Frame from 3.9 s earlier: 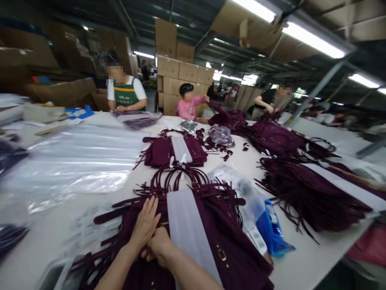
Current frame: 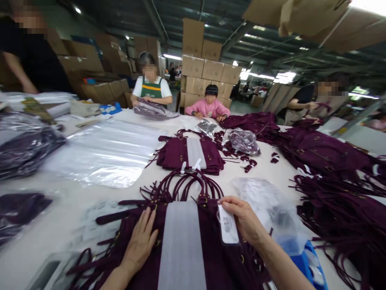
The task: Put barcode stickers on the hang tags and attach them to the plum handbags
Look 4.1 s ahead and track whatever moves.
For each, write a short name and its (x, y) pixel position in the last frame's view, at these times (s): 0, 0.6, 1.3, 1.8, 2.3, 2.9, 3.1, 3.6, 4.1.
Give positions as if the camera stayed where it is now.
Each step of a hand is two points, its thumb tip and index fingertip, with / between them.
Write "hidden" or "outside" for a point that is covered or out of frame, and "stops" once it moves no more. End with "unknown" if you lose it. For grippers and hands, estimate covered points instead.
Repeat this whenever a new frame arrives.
white barcode hang tag: (228, 225) (165, 245) (172, 273) (169, 255) (167, 242) (158, 248) (155, 247) (148, 244) (147, 246)
left hand: (153, 230)/(155, 213) (165, 235)/(163, 240) (150, 245)/(147, 249) (141, 237)/(139, 234) (154, 197)/(154, 198) (152, 198)/(151, 204) (149, 205)/(149, 206) (147, 210)/(151, 207) (149, 210)/(151, 206)
right hand: (223, 204)/(221, 203) (163, 221)/(164, 225) (165, 250)/(165, 244) (133, 241)/(141, 247) (155, 200)/(159, 207) (151, 207)/(154, 211) (151, 207)/(153, 213) stops

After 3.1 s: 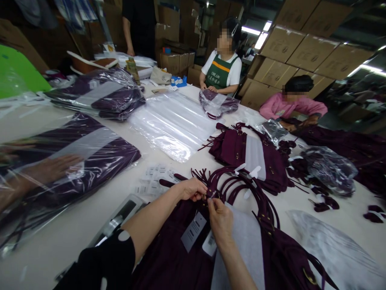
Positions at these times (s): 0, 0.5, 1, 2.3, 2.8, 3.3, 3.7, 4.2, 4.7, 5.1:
white barcode hang tag: (210, 243) (204, 236) (201, 236) (214, 226) (213, 220) (210, 220) (208, 216) stops
left hand: (208, 196)/(208, 196) (207, 200)/(211, 200) (207, 200)/(210, 198) (201, 189)/(202, 189) (201, 179)/(202, 184) (202, 179)/(202, 183) (202, 183)/(201, 180) (201, 177)/(202, 182) (202, 185)/(201, 182) (205, 186)/(202, 186)
right hand: (210, 199)/(208, 204) (211, 198)/(208, 206) (209, 200)/(206, 207) (213, 199)/(214, 197) (209, 195)/(211, 193) (207, 193)/(207, 193) (204, 191)/(203, 189) (204, 191)/(202, 191) (202, 192)/(200, 193) (204, 192)/(202, 194)

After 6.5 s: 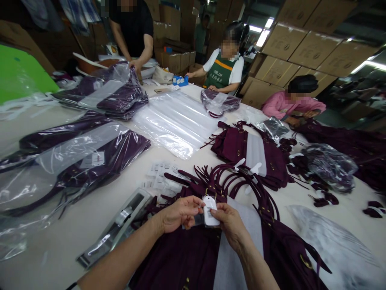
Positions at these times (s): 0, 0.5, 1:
white barcode hang tag: (210, 211) (206, 204) (203, 202)
left hand: (201, 212)/(203, 207) (203, 228)/(208, 213) (199, 212)/(202, 204)
right hand: (210, 209)/(215, 208) (207, 202)/(213, 204) (205, 203)/(204, 203)

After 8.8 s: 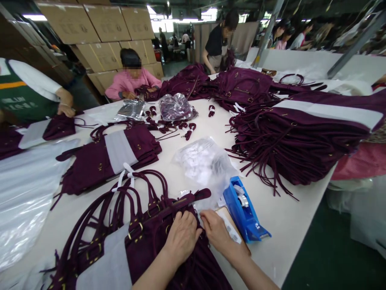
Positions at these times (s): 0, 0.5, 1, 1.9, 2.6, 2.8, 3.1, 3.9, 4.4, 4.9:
white barcode hang tag: hidden hidden hidden hidden (195, 177) (191, 182) (150, 225) outside hidden hidden
left hand: (199, 227)/(195, 221) (197, 228)/(193, 222) (197, 229)/(194, 223) (199, 231)/(195, 222) (199, 231)/(197, 224) (188, 225)/(187, 210) (153, 236)/(154, 232) outside (61, 285)/(63, 284) outside/(66, 288)
right hand: (207, 214)/(202, 214) (200, 197)/(199, 197) (202, 186)/(200, 186) (195, 187)/(189, 185) (190, 172)/(190, 177) (186, 179)/(185, 187) (142, 226)/(144, 230) outside outside (65, 287)/outside

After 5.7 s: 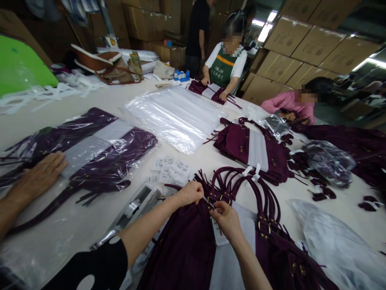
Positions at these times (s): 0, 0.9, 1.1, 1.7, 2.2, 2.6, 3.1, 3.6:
white barcode hang tag: (219, 231) (216, 225) (211, 217) (210, 217) (206, 217) (206, 214) (203, 212) (198, 206)
left hand: (204, 194)/(203, 197) (208, 192)/(203, 196) (204, 198)/(201, 196) (200, 209)/(195, 208) (201, 226)/(201, 223) (210, 240)/(213, 226) (210, 234)/(212, 220) (202, 221)/(203, 211)
right hand: (212, 209)/(211, 206) (208, 197)/(208, 201) (211, 203)/(212, 203) (212, 220)/(213, 216) (208, 220)/(209, 217) (208, 218)/(210, 216) (209, 215)/(207, 211) (214, 221)/(217, 213)

